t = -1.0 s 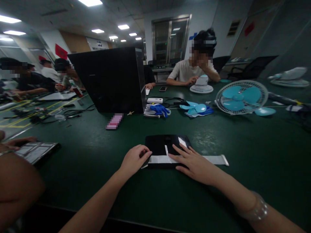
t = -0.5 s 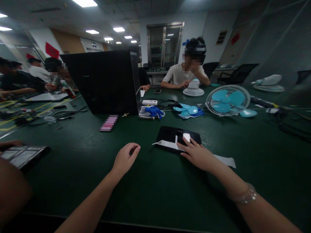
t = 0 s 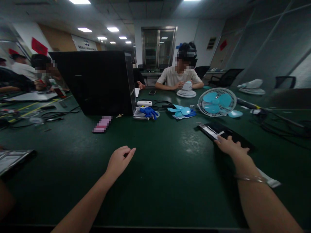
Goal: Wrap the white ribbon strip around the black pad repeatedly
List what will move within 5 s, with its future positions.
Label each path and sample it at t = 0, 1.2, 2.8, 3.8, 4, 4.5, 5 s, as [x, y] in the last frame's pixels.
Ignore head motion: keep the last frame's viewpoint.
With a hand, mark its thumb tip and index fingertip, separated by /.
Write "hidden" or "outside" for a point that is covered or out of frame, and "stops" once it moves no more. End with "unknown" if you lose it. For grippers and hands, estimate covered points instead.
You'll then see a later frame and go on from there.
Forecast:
black glossy pad: [227, 137] [247, 144] [206, 134] [158, 151] stops
white ribbon strip: [228, 146] [241, 144] [175, 177] [173, 176] [173, 176] [171, 160] [170, 161]
left hand: [134, 149]/[130, 159] [131, 146]/[132, 149] [144, 165]/[146, 167] [144, 164]/[143, 166] [144, 162]/[142, 165] [140, 154]/[142, 158] [138, 154]/[139, 155]
right hand: [215, 138]/[218, 136] [229, 136]/[233, 136] [202, 143]/[197, 135] [177, 170]/[158, 163] [173, 170]/[159, 164] [171, 163]/[158, 159] [165, 167]/[157, 160]

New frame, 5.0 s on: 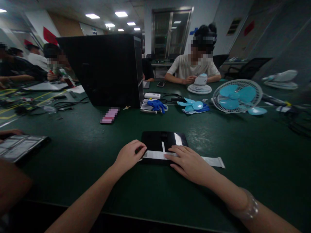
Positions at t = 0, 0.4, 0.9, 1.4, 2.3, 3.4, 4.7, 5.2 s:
black glossy pad: [164, 147] [164, 147] [168, 145] [213, 131] [270, 144] [270, 144] hidden [167, 144]
white ribbon strip: [179, 158] [180, 158] [182, 156] [218, 143] hidden [240, 136] [179, 174] [180, 177]
left hand: [145, 148]/[146, 149] [138, 140]/[141, 142] [135, 138]/[138, 138] [136, 139]/[139, 139] [136, 139]/[139, 138] [136, 139]/[140, 138] [151, 166]/[150, 167] [151, 169]/[148, 169]
right hand: [173, 164]/[165, 156] [171, 171]/[163, 154] [178, 164]/[170, 143] [209, 141]/[211, 129] unknown

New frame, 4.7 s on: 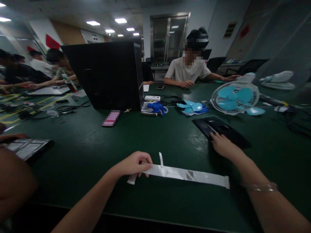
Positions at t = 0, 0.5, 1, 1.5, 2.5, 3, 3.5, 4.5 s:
black glossy pad: hidden [167, 145] [165, 149] [165, 149] [167, 148] [203, 131] [254, 140] [258, 140]
white ribbon strip: [181, 174] [181, 177] [175, 165] [179, 159] [182, 158] [209, 142] [250, 146] [248, 144]
left hand: [153, 166]/[152, 168] [153, 169]/[150, 170] [153, 161]/[152, 164] [147, 148]/[148, 150] [142, 143]/[143, 145] [142, 144]/[142, 141] stops

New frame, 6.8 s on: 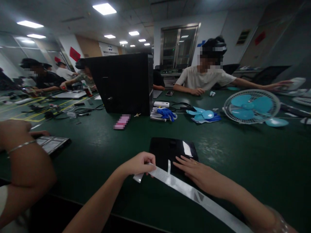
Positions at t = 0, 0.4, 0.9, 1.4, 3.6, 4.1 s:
white ribbon strip: [189, 191] [186, 167] [187, 164] [186, 163] hidden outside
left hand: [157, 169]/[154, 169] [158, 156]/[158, 158] [157, 155]/[157, 155] [154, 149]/[154, 153] [148, 145]/[150, 145] [150, 147]/[152, 147]
right hand: [187, 174]/[175, 162] [188, 173]/[175, 160] [188, 169]/[176, 162] [180, 172]/[171, 160] unknown

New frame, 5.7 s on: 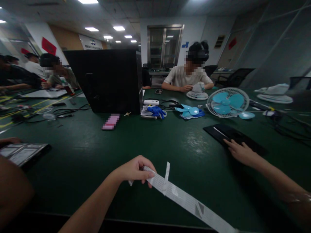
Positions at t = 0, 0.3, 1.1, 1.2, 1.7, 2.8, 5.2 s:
black glossy pad: [234, 138] [172, 148] [168, 158] [168, 158] [168, 158] [167, 158] [284, 152]
white ribbon strip: [186, 201] [178, 205] [179, 176] [180, 172] [180, 166] [183, 166] [193, 176]
left hand: [154, 175]/[157, 179] [152, 177]/[154, 179] [154, 163]/[155, 167] [155, 161]/[156, 165] [154, 164]/[154, 163] [146, 148]/[147, 146] [156, 164]/[162, 161]
right hand: [220, 146]/[216, 139] [186, 166]/[174, 157] [186, 182]/[172, 161] [186, 178]/[171, 163] [183, 169]/[171, 162] [181, 178]/[171, 154] [206, 187]/[193, 168]

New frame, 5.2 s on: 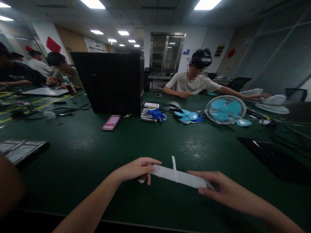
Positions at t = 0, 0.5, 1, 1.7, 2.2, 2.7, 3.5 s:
black glossy pad: [276, 159] [275, 157] [218, 144] [165, 164] stops
white ribbon strip: [190, 180] [184, 187] [182, 206] [174, 180] [177, 175] stops
left hand: [155, 166]/[160, 164] [154, 170]/[154, 172] [155, 178]/[157, 174] [155, 165]/[154, 167] [154, 172]/[151, 172] [153, 174]/[151, 167] [150, 157]/[149, 159]
right hand: [203, 190]/[190, 172] [253, 150]/[263, 148] [209, 154]/[209, 147] [180, 185]/[170, 164] [185, 181]/[168, 173] [174, 183]/[164, 175] [177, 179]/[169, 167]

